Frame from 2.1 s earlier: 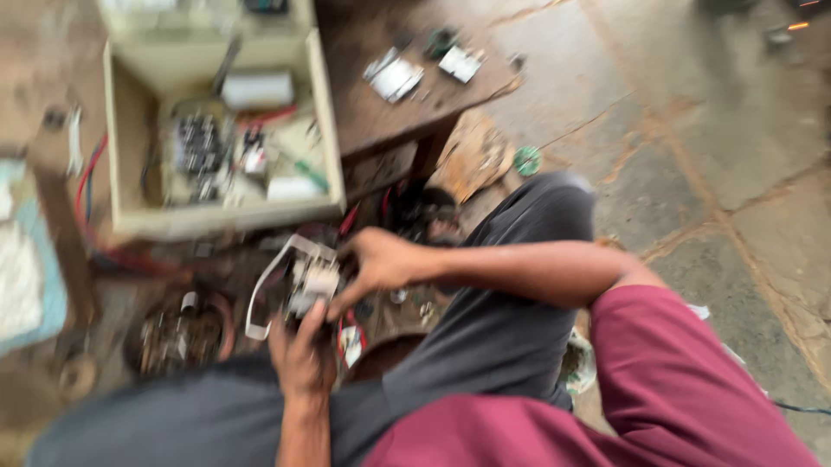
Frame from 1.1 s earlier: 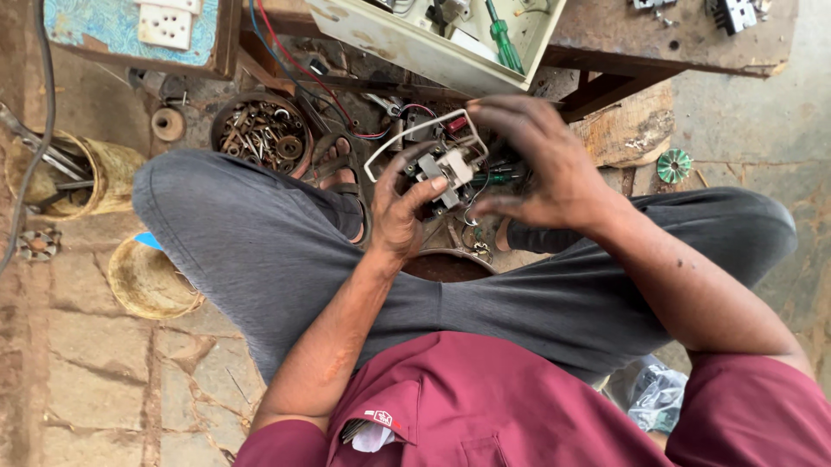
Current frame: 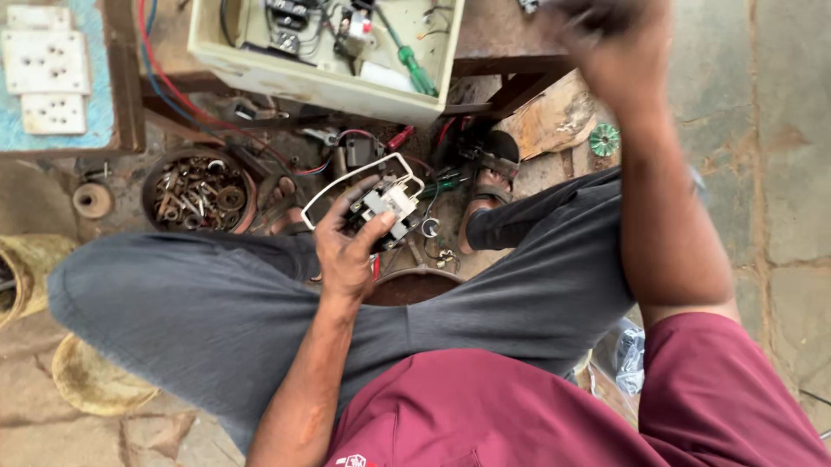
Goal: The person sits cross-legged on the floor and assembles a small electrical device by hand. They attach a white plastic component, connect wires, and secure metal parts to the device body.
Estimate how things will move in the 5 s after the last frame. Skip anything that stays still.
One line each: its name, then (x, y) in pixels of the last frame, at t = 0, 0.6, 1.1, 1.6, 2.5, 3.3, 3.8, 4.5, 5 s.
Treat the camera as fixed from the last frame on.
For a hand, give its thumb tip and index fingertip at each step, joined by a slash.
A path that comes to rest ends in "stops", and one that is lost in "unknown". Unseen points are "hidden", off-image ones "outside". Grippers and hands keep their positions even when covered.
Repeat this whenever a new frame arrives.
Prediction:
black electrical contactor body with white wire loop: (386, 208) (401, 205) (393, 208) (388, 214) (394, 229) (392, 231) (394, 231) (401, 215) (413, 216)
grey metal base plate: (531, 5) (475, 75) (377, 198) (398, 233) (399, 239) (397, 239) (398, 240) (402, 220) (418, 218)
left hand: (392, 218)/(381, 183) (405, 212)/(398, 178) (397, 215)/(393, 173) (402, 231)/(387, 181) (412, 227)/(397, 190) (411, 230)/(399, 187) (415, 229)/(400, 188) (413, 222)/(397, 179) (418, 221)/(406, 181)

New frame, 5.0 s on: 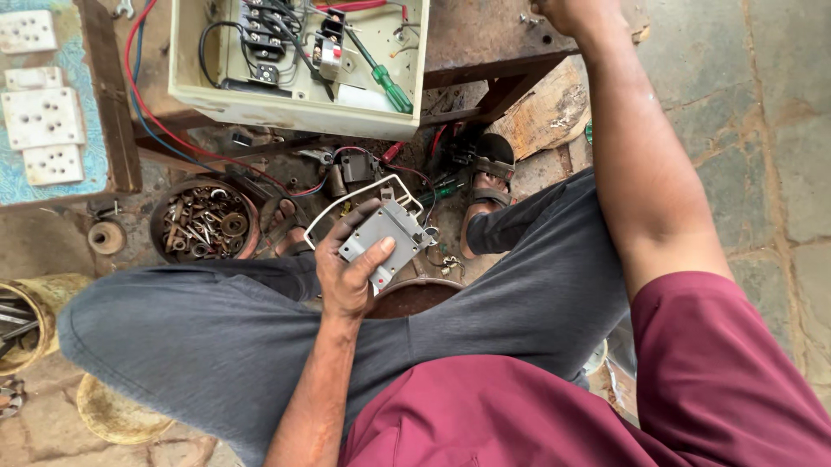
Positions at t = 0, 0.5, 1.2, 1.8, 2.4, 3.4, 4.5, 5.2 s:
black electrical contactor body with white wire loop: (384, 240) (377, 230) (356, 236) (355, 238) (357, 238) (356, 246) (379, 237) (355, 224)
grey metal base plate: (386, 244) (380, 233) (369, 235) (368, 234) (369, 234) (367, 244) (382, 241) (359, 227)
left hand: (388, 245)/(376, 205) (385, 235)/(366, 200) (382, 238)/(361, 201) (382, 240)/(361, 202) (384, 237)/(365, 202) (388, 245)/(365, 207) (384, 240)/(369, 207) (359, 228)/(341, 195)
right hand: (535, 2)/outside (492, 14)/(490, 20) (366, 237)/(350, 227) (371, 240)/(351, 230) (366, 240)/(350, 231) (376, 244)/(361, 231) (528, 6)/outside (539, 15)/(550, 0)

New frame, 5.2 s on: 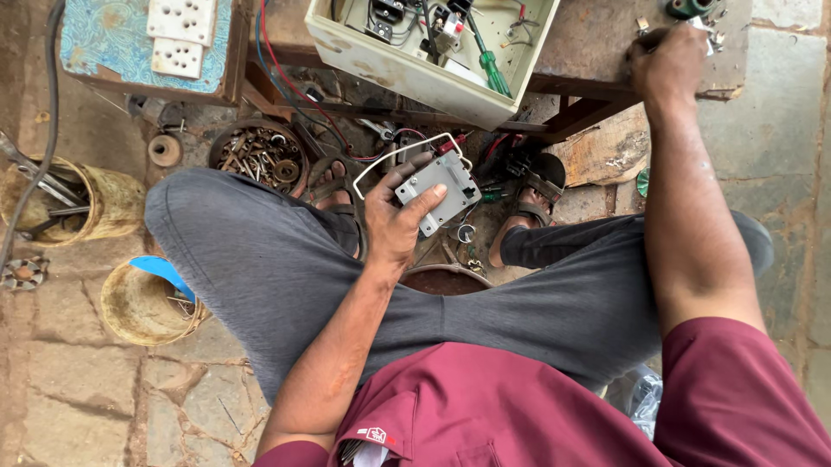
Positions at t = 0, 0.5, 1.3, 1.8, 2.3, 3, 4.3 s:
black electrical contactor body with white wire loop: (435, 189) (435, 193) (439, 199) (427, 206) (419, 204) (427, 201) (424, 211)
grey metal base plate: (438, 193) (437, 195) (442, 202) (437, 208) (436, 204) (441, 207) (441, 213)
left hand: (440, 192)/(429, 160) (441, 195)/(432, 161) (447, 200)/(435, 167) (449, 203)/(432, 168) (449, 204)/(427, 165) (453, 208)/(430, 169) (453, 213)/(438, 176)
right hand: (640, 54)/(655, 44) (656, 38)/(659, 29) (545, 91)/(545, 72) (466, 177)/(462, 160) (460, 187)/(454, 169) (469, 193)/(456, 181) (467, 203)/(461, 183)

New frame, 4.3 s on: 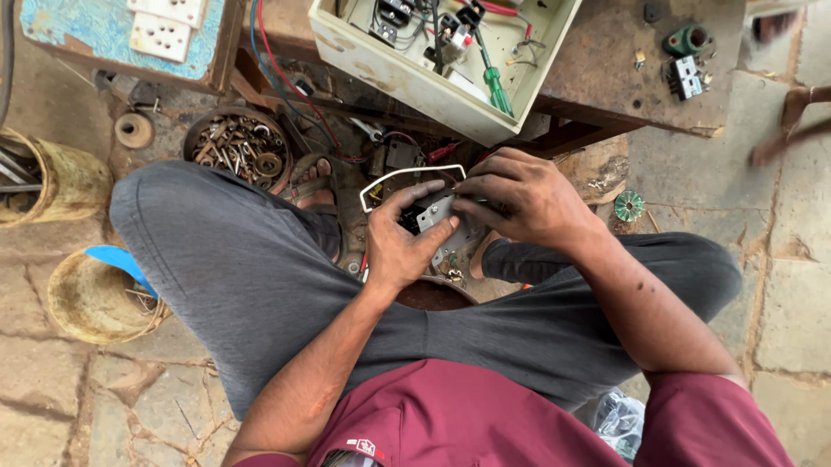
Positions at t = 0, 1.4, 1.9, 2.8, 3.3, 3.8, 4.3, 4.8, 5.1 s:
black electrical contactor body with white wire loop: (426, 218) (501, 156) (453, 196) (468, 208) (451, 187) (439, 175) (420, 174) stops
grey metal base plate: (443, 222) (524, 174) (460, 204) (469, 213) (453, 191) (441, 178) (427, 177) stops
left hand: (455, 223)/(443, 184) (515, 165)/(492, 123) (479, 200)/(476, 165) (474, 211)/(473, 176) (457, 189)/(453, 155) (442, 174)/(434, 142) (430, 173)/(420, 143) stops
right hand: (471, 214)/(468, 194) (442, 223)/(432, 203) (511, 208)/(506, 185) (680, 30)/(688, 21) (674, 45)/(695, 30) (626, 69)/(633, 66) (452, 212)/(437, 195) (454, 217)/(436, 203) (450, 216)/(440, 201)

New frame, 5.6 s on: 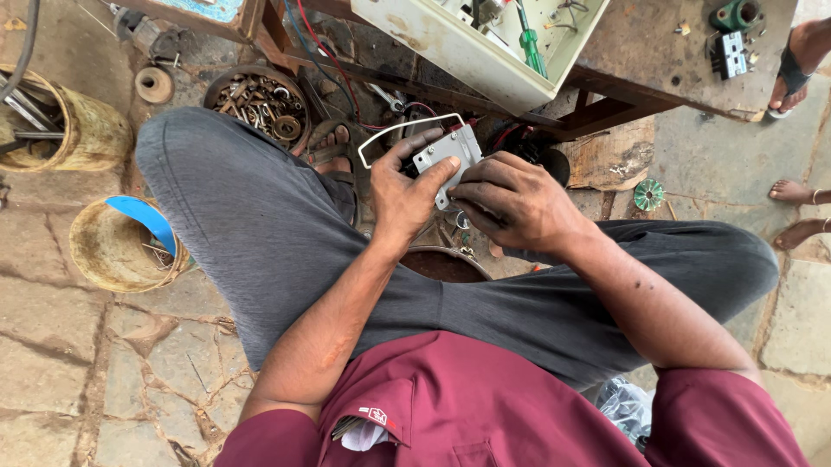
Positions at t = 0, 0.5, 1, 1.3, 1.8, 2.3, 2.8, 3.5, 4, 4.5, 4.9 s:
black electrical contactor body with white wire loop: (440, 162) (442, 164) (441, 162) (446, 153) (498, 110) (482, 105) (437, 139) (449, 143) (450, 141) (467, 153) (559, 117)
grey metal base plate: (448, 163) (450, 165) (449, 163) (455, 148) (505, 107) (487, 99) (439, 140) (452, 145) (453, 143) (469, 157) (562, 119)
left hand: (451, 161)/(440, 133) (454, 163)/(444, 134) (458, 163)/(446, 134) (474, 165)/(453, 138) (512, 129)/(492, 109) (486, 122)/(461, 97) (450, 140)/(448, 113) (463, 143)/(458, 116) (464, 144)/(460, 117) (468, 158)/(464, 130) (560, 118)/(541, 98)
right hand: (468, 210)/(457, 193) (469, 212)/(464, 197) (469, 212)/(469, 195) (481, 217)/(476, 190) (515, 138)/(514, 125) (511, 159)/(491, 149) (467, 184)/(466, 166) (477, 181)/(481, 164) (475, 182)/(477, 166) outside outside

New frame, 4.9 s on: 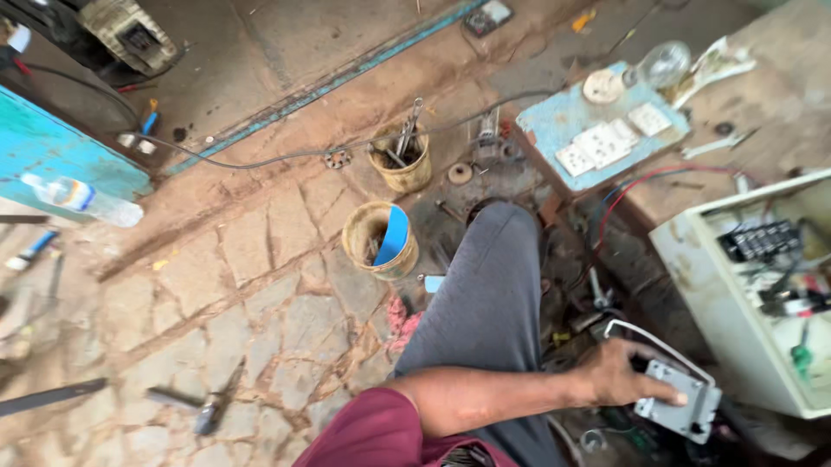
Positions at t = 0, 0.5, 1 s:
black electrical contactor body with white wire loop: (675, 397) (665, 359) (651, 332)
grey metal base plate: (678, 401) (668, 362) (654, 334)
left hand: (679, 398)/(666, 370) (665, 366)/(652, 334) (658, 339)/(650, 310)
right hand: (713, 284)/(723, 279) (732, 337)/(739, 331) (700, 379)/(699, 364)

